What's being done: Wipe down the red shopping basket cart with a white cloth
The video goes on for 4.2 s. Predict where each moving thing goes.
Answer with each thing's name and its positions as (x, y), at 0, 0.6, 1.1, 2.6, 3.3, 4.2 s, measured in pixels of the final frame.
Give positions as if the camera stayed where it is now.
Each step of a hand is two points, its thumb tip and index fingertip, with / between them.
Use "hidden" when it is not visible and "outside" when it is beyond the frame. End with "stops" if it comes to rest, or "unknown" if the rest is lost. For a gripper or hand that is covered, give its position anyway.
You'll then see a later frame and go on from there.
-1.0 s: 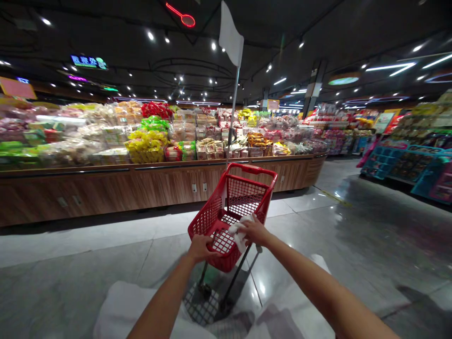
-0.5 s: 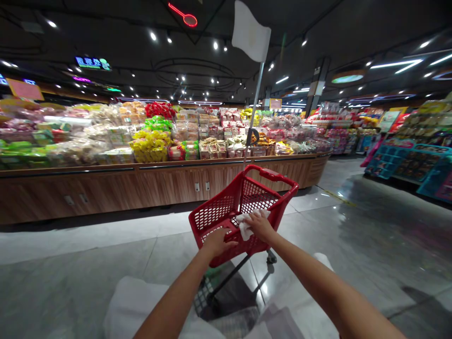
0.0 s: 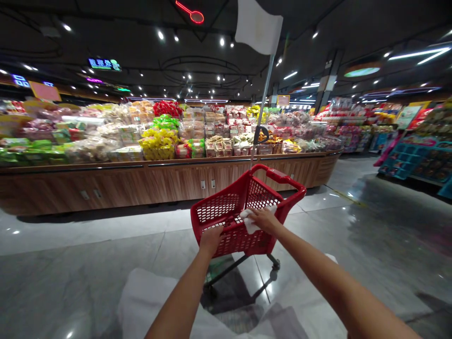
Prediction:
white cloth: (251, 220) (227, 231) (256, 219) (281, 205) (252, 221) (251, 220)
left hand: (224, 235)/(223, 232) (215, 235)/(216, 232) (218, 236)/(216, 229) (215, 236)/(215, 229) stops
right hand: (253, 222)/(247, 217) (229, 230)/(221, 224) (251, 222)/(245, 213) (281, 210)/(275, 204) (258, 222)/(249, 217) (258, 221)/(244, 215)

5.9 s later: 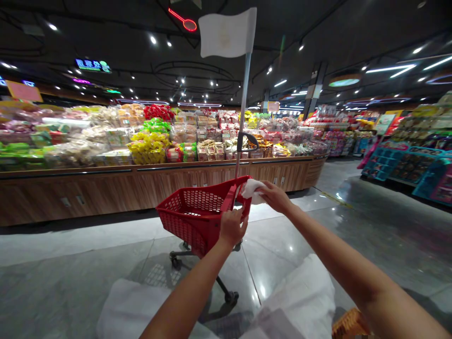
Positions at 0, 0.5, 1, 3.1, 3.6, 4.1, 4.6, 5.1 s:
red shopping cart with flag: (206, 218) (201, 219) (193, 220) (197, 222) (204, 222) (216, 220) (228, 222) (236, 225)
white cloth: (253, 190) (240, 195) (236, 193) (212, 214) (205, 221) (221, 218) (241, 220) (222, 225)
left hand: (246, 218)/(244, 209) (225, 222)/(230, 217) (206, 228)/(212, 223) (179, 222)/(179, 227) (182, 216)/(187, 209) (218, 221)/(212, 203) (212, 228)/(210, 215) (206, 223)/(206, 215)
right hand: (257, 198)/(250, 194) (239, 197)/(237, 197) (232, 194)/(231, 195) (209, 216)/(204, 206) (204, 218)/(196, 210) (221, 217)/(215, 211) (239, 220)/(235, 213) (221, 222)/(217, 217)

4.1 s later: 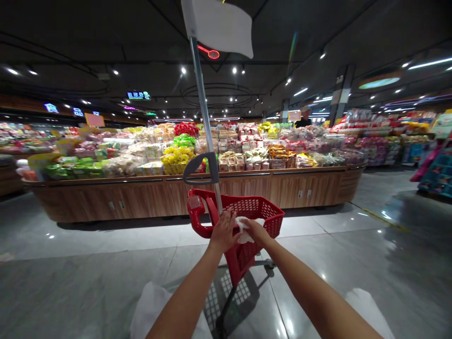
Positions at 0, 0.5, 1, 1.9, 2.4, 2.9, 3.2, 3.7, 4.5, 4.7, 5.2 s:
red shopping cart with flag: (240, 231) (252, 234) (260, 238) (255, 238) (241, 233) (233, 229) (227, 224) (220, 224) stops
white cloth: (244, 230) (266, 233) (245, 237) (250, 244) (266, 261) (264, 257) (254, 262) (244, 258) (231, 269) (247, 259) (243, 265)
left hand: (241, 232)/(236, 213) (236, 239)/(233, 226) (229, 233)/(229, 225) (233, 246)/(237, 232) (234, 240)/(235, 230) (231, 240)/(233, 240) (239, 245)/(239, 238) (241, 262)/(235, 258) (211, 254)/(205, 234) (211, 256)/(207, 236) (217, 257)/(217, 238)
right hand: (244, 229)/(238, 221) (263, 233)/(258, 225) (245, 234)/(240, 229) (252, 243)/(245, 233) (271, 263)/(261, 249) (269, 260)/(255, 252) (246, 262)/(239, 250) (247, 226)/(248, 230) (226, 269)/(223, 262) (244, 263)/(237, 255) (242, 268)/(235, 258)

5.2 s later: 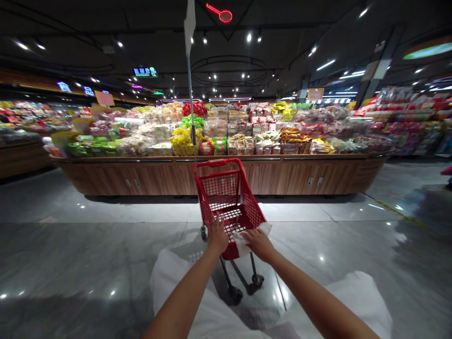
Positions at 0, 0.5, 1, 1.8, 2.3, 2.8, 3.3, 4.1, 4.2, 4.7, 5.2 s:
red shopping cart with flag: (228, 207) (228, 208) (229, 207) (234, 205) (235, 204) (240, 205) (245, 205) (244, 206) (244, 206) (249, 207) (251, 202)
white cloth: (247, 242) (244, 244) (246, 242) (242, 241) (255, 231) (259, 235) (255, 242) (268, 236) (274, 234) (258, 243) (275, 234)
left hand: (223, 234)/(223, 217) (224, 234)/(225, 220) (226, 232)/(227, 219) (226, 229)/(227, 215) (227, 225)/(228, 212) (229, 228)/(232, 213) (239, 230)/(241, 217) (242, 229)/(243, 217) (242, 229)/(244, 217) (238, 230)/(242, 217) (249, 225)/(252, 216)
right hand: (246, 245)/(240, 236) (240, 246)/(236, 240) (237, 246)/(234, 238) (238, 242)/(235, 235) (251, 234)/(247, 227) (257, 237)/(253, 231) (250, 241)/(248, 237) (265, 238)/(262, 234) (274, 236)/(270, 231) (251, 243)/(252, 239) (270, 236)/(268, 230)

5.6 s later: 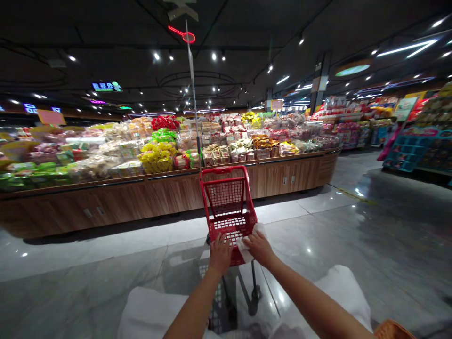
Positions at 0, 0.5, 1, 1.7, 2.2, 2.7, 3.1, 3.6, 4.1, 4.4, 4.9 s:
red shopping cart with flag: (229, 214) (231, 213) (230, 213) (231, 214) (233, 216) (237, 211) (243, 211) (244, 212) (243, 212) stops
white cloth: (249, 245) (244, 244) (245, 243) (247, 248) (247, 237) (235, 241) (235, 249) (236, 240) (240, 238) (240, 238) (254, 225)
left hand: (230, 245)/(231, 240) (230, 248)/(231, 241) (229, 247)/(231, 246) (228, 254)/(231, 249) (220, 256)/(215, 248) (230, 248)/(228, 239) (228, 252)/(230, 239) (232, 253)/(232, 241) (234, 257)/(231, 241) (234, 257)/(231, 244) (227, 253)/(228, 249)
right hand: (247, 245)/(243, 242) (241, 245)/(238, 241) (239, 246)/(236, 242) (245, 250)/(239, 245) (253, 238)/(242, 237) (240, 236)/(228, 229) (233, 250)/(227, 233) (240, 235)/(230, 229) (235, 237)/(227, 235) (235, 247)/(229, 238) (248, 229)/(243, 227)

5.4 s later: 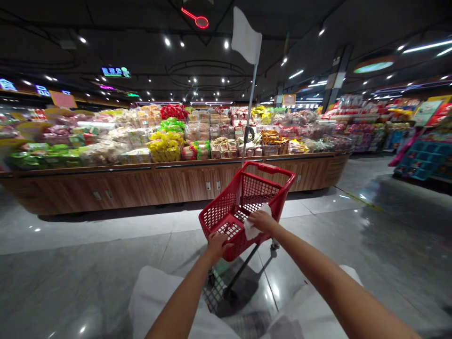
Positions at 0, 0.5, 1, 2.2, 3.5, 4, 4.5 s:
red shopping cart with flag: (245, 208) (246, 211) (250, 217) (250, 221) (239, 214) (229, 209) (225, 208)
white cloth: (255, 223) (252, 224) (284, 211) (272, 224) (286, 212) (273, 201) (266, 197)
left hand: (233, 245)/(229, 244) (235, 236)/(233, 229) (229, 237)/(228, 225) (246, 242)/(243, 220) (225, 217)/(231, 210) (258, 208)/(255, 198) (253, 215)/(245, 210)
right hand: (251, 225)/(247, 223) (239, 229)/(236, 227) (276, 213)/(273, 210) (256, 225)/(252, 219) (287, 210)/(279, 207) (280, 199)/(268, 192) (261, 191)/(256, 186)

